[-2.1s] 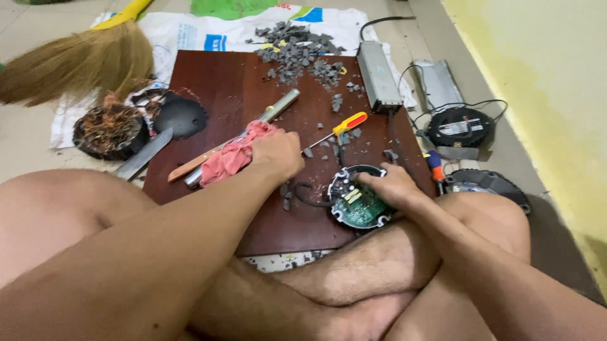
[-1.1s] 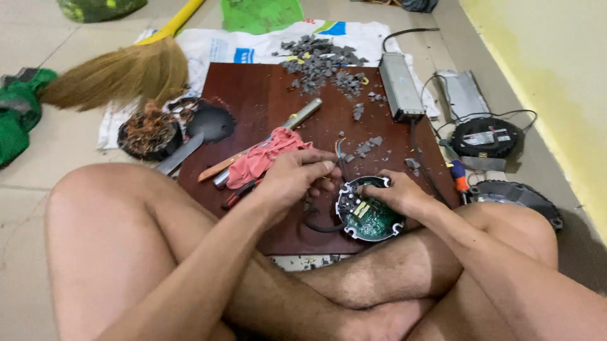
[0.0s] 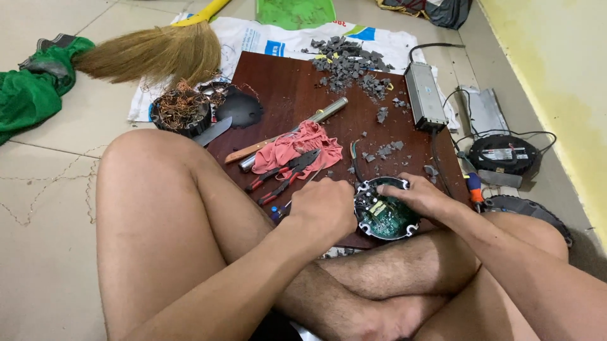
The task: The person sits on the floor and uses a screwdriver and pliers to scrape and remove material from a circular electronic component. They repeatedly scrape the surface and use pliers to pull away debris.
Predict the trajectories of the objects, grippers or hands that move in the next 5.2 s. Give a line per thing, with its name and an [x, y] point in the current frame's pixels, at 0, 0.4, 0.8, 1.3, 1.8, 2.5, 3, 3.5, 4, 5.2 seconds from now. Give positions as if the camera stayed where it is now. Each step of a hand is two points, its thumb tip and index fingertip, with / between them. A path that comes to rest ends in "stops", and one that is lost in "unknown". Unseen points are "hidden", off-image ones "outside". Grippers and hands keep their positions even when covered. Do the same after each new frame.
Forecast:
left hand: [343, 215]/[340, 208] [344, 198]/[341, 200] [345, 207]/[337, 199] [341, 195]/[334, 191] [343, 204]/[338, 201] [340, 199]/[341, 192] [336, 187]/[331, 181] [379, 189]/[368, 192] [340, 210]/[340, 207] [325, 225]/[331, 212]
right hand: [380, 191]/[392, 190] [374, 193]/[386, 190] [375, 194]/[388, 191] [376, 193]/[388, 190] [370, 195]/[383, 191] [370, 195]/[383, 193] [371, 193]/[383, 192] [383, 191]/[394, 195] [383, 180]/[382, 183] [387, 179]/[387, 180]

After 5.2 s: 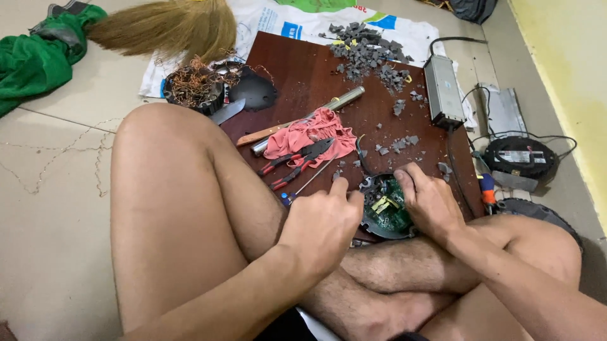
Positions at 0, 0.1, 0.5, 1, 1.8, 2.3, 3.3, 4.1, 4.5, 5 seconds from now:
left hand: [337, 217]/[344, 204] [354, 214]/[339, 206] [343, 220]/[338, 194] [347, 221]/[331, 197] [363, 203]/[334, 193] [351, 211]/[338, 183] [347, 210]/[344, 186] [357, 209]/[345, 188] [364, 206]/[345, 197] [353, 210]/[351, 214]

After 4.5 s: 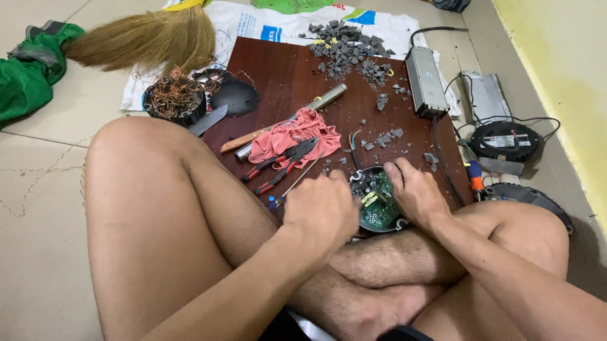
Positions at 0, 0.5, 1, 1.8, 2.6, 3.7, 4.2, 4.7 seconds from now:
round black housing with green circuit board: [377, 200] [377, 200] [378, 197] [370, 173] [395, 177] [350, 180] [348, 178] [353, 181]
yellow and red handled screwdriver: hidden hidden [349, 206] [307, 171] [313, 166] stops
left hand: [350, 202]/[331, 194] [339, 207]/[338, 211] [346, 207]/[341, 213] [316, 181]/[301, 173] [371, 202]/[384, 168] [344, 202]/[322, 190] [339, 198]/[331, 193] [355, 204]/[340, 219]
right hand: [388, 169]/[389, 169] [389, 167]/[391, 166] [396, 164]/[400, 165] [399, 157]/[413, 161] [391, 169]/[388, 172] [403, 187]/[406, 182] [540, 164]/[536, 157] [355, 189]/[371, 179]

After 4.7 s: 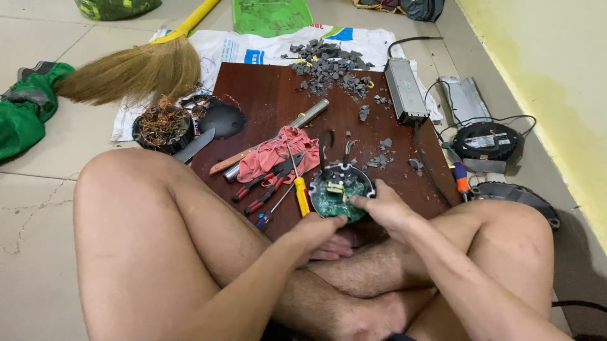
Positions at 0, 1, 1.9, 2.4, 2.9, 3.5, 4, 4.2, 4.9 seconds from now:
round black housing with green circuit board: [341, 193] [378, 193] [373, 196] stops
yellow and red handled screwdriver: [300, 183] [300, 183] [305, 168] [253, 168] stops
thin blue-handled screwdriver: [275, 207] hidden hidden [286, 193] hidden hidden hidden hidden hidden
left hand: [344, 215]/[333, 231] [311, 209]/[291, 192] [310, 183]/[299, 181] [262, 200]/[269, 206] [324, 196]/[321, 189] [329, 200]/[317, 198] [325, 193]/[324, 197] [327, 195]/[325, 200] [332, 198]/[324, 195]
right hand: [344, 201]/[360, 189] [369, 196]/[392, 167] [364, 201]/[386, 169] [365, 200]/[384, 171] [365, 203]/[384, 174] stops

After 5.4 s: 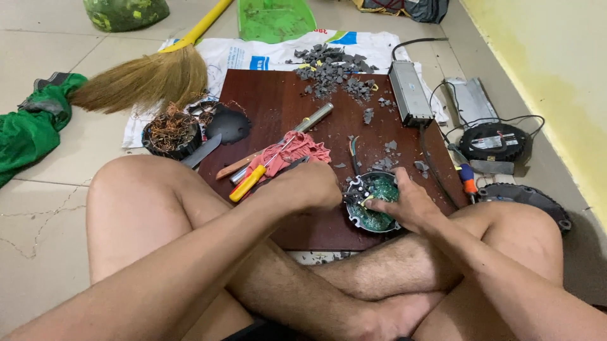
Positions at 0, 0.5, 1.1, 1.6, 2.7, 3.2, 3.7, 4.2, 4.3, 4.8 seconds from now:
left hand: [334, 196]/[325, 197] [324, 199]/[327, 203] [327, 196]/[327, 201] [337, 194]/[328, 197] [340, 187]/[333, 192] [320, 198]/[320, 199] [329, 209]/[333, 209] [316, 198]/[308, 198] [312, 205]/[313, 211] [327, 208]/[329, 211]

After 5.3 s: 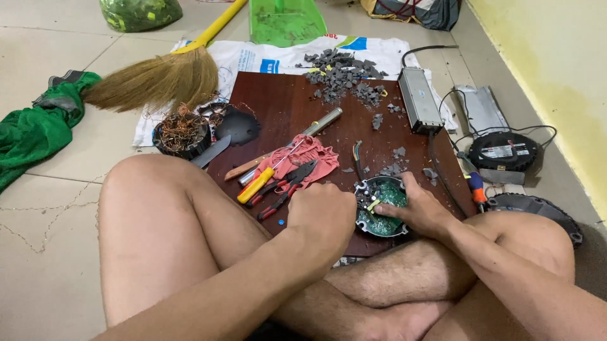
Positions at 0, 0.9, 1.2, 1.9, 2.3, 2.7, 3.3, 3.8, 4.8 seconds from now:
round black housing with green circuit board: [383, 207] [381, 206] [387, 208] [382, 214] [376, 211] [376, 213] [370, 217] stops
thin blue-handled screwdriver: hidden [319, 200] [314, 201] [307, 198] [302, 196] [300, 202] hidden hidden [333, 178]
left hand: [330, 218]/[333, 220] [313, 199]/[315, 200] [297, 199]/[308, 202] [296, 185]/[295, 185] [294, 210]/[292, 209] [285, 209]/[282, 214] [300, 187]/[298, 190] [328, 211]/[329, 214] [331, 170]/[319, 171]
right hand: [371, 212]/[389, 184] [370, 211]/[383, 177] [372, 210]/[389, 182] [375, 197]/[400, 190] [392, 188]/[403, 190] [373, 202]/[394, 193] [362, 203]/[386, 188] [363, 216]/[379, 194] [361, 219]/[377, 195]

